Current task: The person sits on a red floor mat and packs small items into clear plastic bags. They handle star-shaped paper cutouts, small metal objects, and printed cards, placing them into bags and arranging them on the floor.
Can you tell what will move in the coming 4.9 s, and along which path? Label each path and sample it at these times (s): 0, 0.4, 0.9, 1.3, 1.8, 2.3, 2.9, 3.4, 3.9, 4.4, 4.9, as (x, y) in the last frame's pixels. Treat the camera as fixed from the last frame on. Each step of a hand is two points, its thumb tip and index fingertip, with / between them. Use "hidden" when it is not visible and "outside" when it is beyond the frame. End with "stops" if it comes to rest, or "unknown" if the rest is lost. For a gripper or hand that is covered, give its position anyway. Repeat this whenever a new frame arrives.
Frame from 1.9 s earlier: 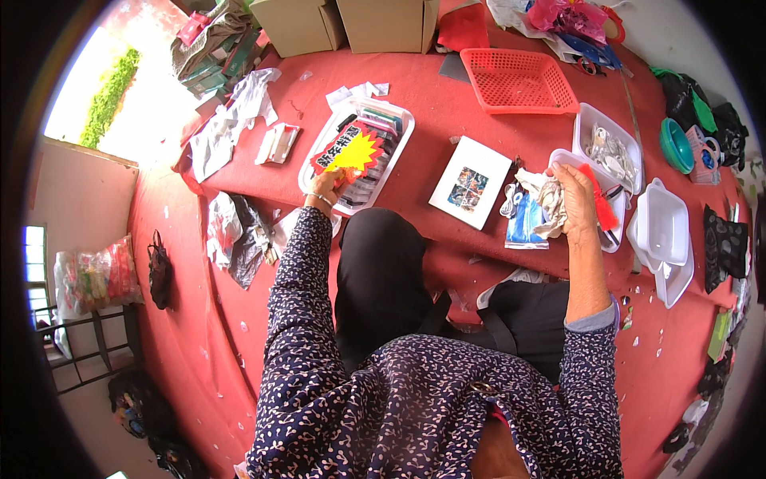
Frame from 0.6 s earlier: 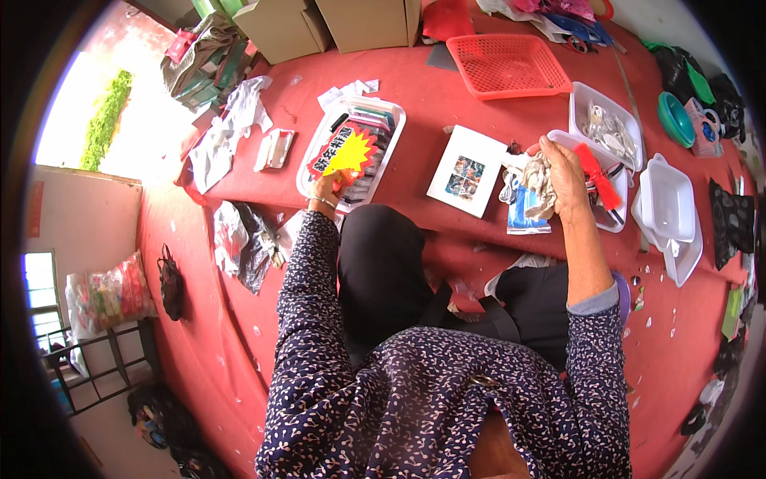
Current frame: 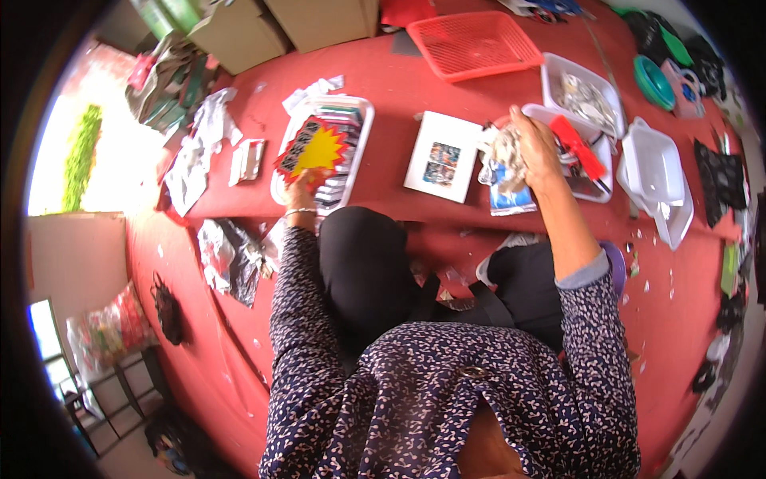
red and yellow starburst paper signs: (314, 151) (300, 75) (392, 83) (435, 108) (391, 126) (325, 144) (402, 161) (444, 118) (435, 135) (452, 129) (441, 135)
crumpled beige cloth: (507, 156) (462, 131) (441, 158) stops
left hand: (304, 171)/(303, 169) (281, 112)/(284, 108) (371, 110)/(374, 108) (411, 130)/(412, 125) (375, 145)/(378, 143) (323, 166)/(319, 162) (427, 174)/(417, 161) (275, 241)/(276, 228) (259, 190)/(262, 186) (292, 102)/(300, 112) (288, 110)/(291, 108)
right hand: (514, 109)/(500, 124) (463, 105)/(460, 106) (434, 159)/(428, 150) (450, 114)/(436, 122) (420, 146)/(417, 155) (511, 107)/(510, 109) (458, 141)/(442, 130) (487, 108)/(478, 98) (469, 125)/(465, 118) (486, 134)/(483, 121) (473, 137)/(471, 126)

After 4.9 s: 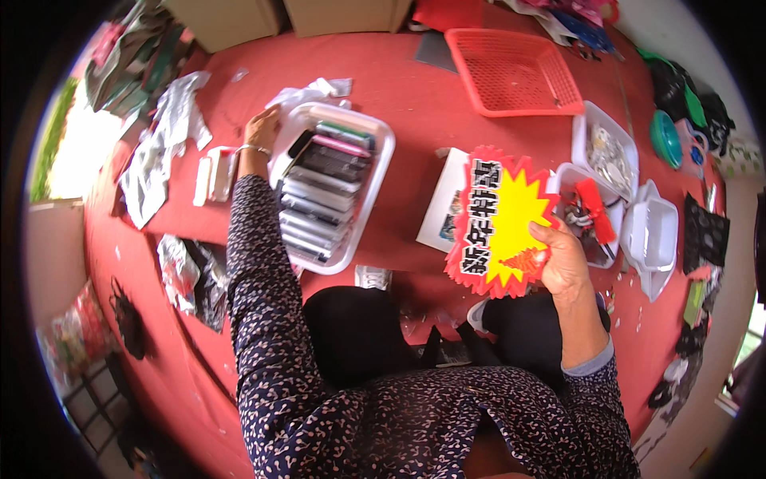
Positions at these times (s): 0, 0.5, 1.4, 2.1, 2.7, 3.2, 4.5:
red and yellow starburst paper signs: (503, 222) (472, 207) (365, 210) stops
translucent white plastic bag: (305, 95) (217, 101) (408, 189) (571, 195) (515, 201) (533, 230) (636, 235)
left hand: (278, 111)/(282, 107) (178, 107)/(174, 97) (312, 203)/(293, 119) (490, 154)/(485, 114) (460, 142)/(462, 114) (497, 171)/(488, 149) (459, 135)/(444, 84)
right hand: (531, 224)/(527, 203) (497, 200)/(490, 184) (431, 160)/(406, 164) (608, 203)/(603, 198) (635, 196)/(629, 188) (543, 194)/(537, 189) (664, 217)/(660, 208)

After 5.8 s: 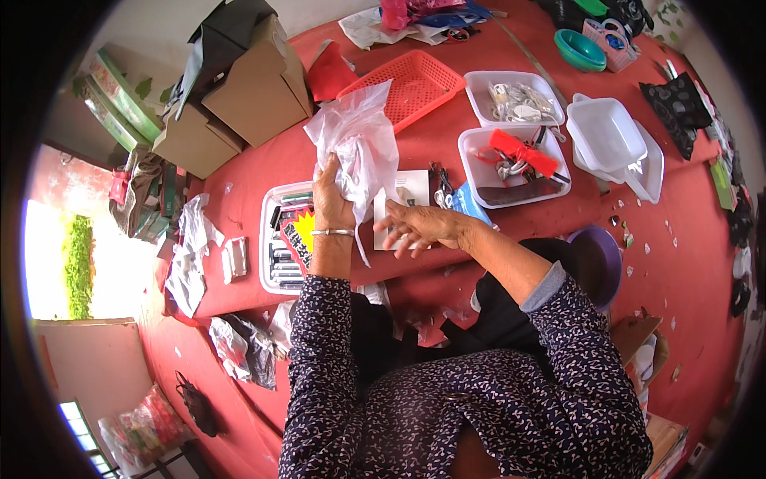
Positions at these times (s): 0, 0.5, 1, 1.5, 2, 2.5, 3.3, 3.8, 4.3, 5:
translucent white plastic bag: (357, 146) (394, 138) (452, 137) (426, 204) (435, 194) (414, 211) (407, 207) (404, 182) (427, 205) (401, 221)
left hand: (337, 154)/(345, 144) (375, 160)/(366, 145) (357, 187)/(360, 186) (390, 169)/(380, 142) (397, 195)/(373, 131) (389, 200)/(375, 142) (377, 178)/(383, 165) (361, 185)/(356, 153) (426, 212)/(425, 189) (386, 176)/(389, 182)
right hand: (391, 199)/(385, 228) (421, 146)/(418, 140) (470, 109)/(475, 112) (419, 171)/(413, 165) (420, 183)/(412, 182) (416, 183)/(400, 185) (433, 167)/(429, 173) (436, 156)/(434, 157) (430, 189)/(435, 192) (433, 191)/(432, 195)

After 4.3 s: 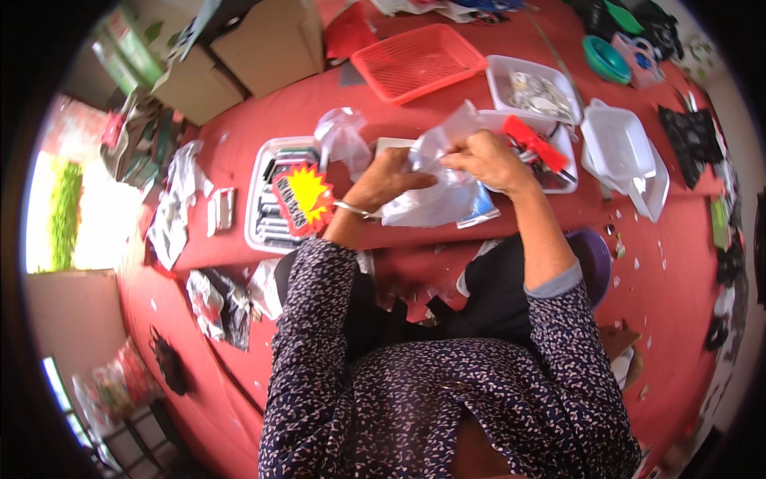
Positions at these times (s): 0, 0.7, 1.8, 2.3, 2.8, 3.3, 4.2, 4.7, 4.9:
translucent white plastic bag: (433, 177) (404, 189) (437, 166) (422, 138) (410, 130) (409, 165) (428, 218) (432, 220) (431, 211)
left hand: (432, 183)/(434, 161) (396, 140)/(398, 147) (426, 158)/(429, 169) (369, 143)/(368, 148) (362, 140)/(360, 120) (379, 146)/(380, 110) (405, 170)/(400, 141) (400, 160)/(400, 150) (385, 150)/(387, 142)
right hand: (440, 161)/(444, 165) (442, 163)/(440, 168) (428, 139)/(428, 153) (472, 118)/(479, 123) (469, 125)/(477, 136) (438, 146)/(436, 121) (413, 138)/(413, 157) (410, 177)/(413, 160) (410, 162)/(418, 158)

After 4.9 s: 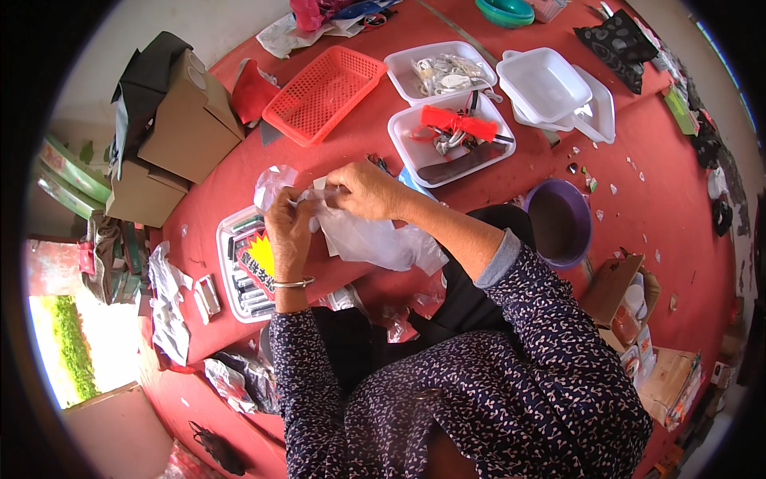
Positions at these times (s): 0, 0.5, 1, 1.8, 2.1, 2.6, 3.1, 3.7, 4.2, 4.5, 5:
translucent white plastic bag: (371, 236) (361, 190) (334, 204) (327, 211) (342, 212) (323, 204) (323, 186) (325, 191) (339, 213) (324, 234) (335, 244)
left hand: (308, 199)/(307, 190) (354, 229)/(354, 231) (326, 231)/(307, 220) (297, 239)/(288, 226) (285, 255)/(272, 248) (273, 222)/(272, 220) (268, 222)/(263, 215) (280, 230)/(272, 218) (293, 217)/(303, 220) (287, 215)/(296, 217) (303, 232)/(288, 187)
right hand: (333, 200)/(340, 193) (350, 141)/(361, 148) (330, 168)/(325, 173) (344, 139)/(333, 147) (362, 125)/(353, 129) (344, 130)/(344, 146) (361, 100)/(355, 112) (357, 114)/(350, 127) (341, 135)/(344, 128) (321, 213)/(322, 211) (322, 201)/(307, 198)

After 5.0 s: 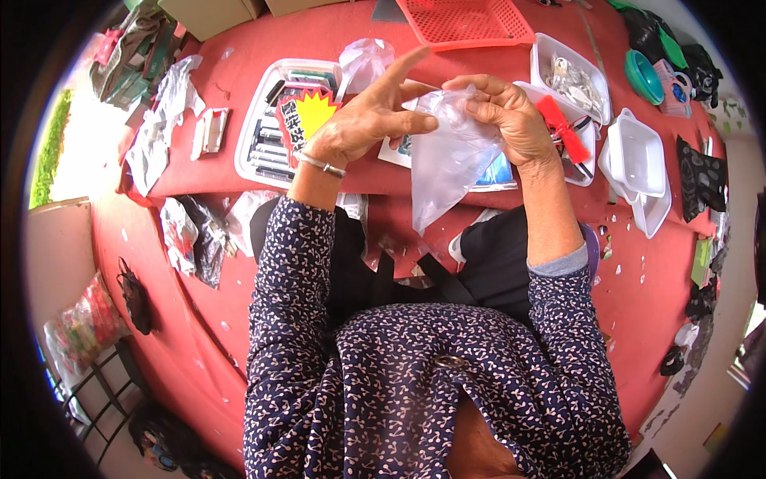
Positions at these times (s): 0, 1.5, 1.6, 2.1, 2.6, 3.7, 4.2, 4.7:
translucent white plastic bag: (450, 153) (446, 162) (446, 161) (452, 164) (467, 101) (429, 109) (416, 120) (417, 121)
left hand: (433, 117)/(434, 65) (435, 90)/(436, 119) (432, 87)/(436, 113) (456, 138)/(458, 132) (392, 99)/(404, 139) (365, 116)/(371, 94) (354, 124)/(354, 117) (379, 140)/(368, 112)
right hand: (470, 105)/(455, 90) (485, 86)/(478, 88) (488, 84)/(482, 85) (489, 87)/(484, 85) (424, 131)/(419, 120) (492, 81)/(489, 71) (488, 99)/(484, 87) (460, 82)/(461, 75)

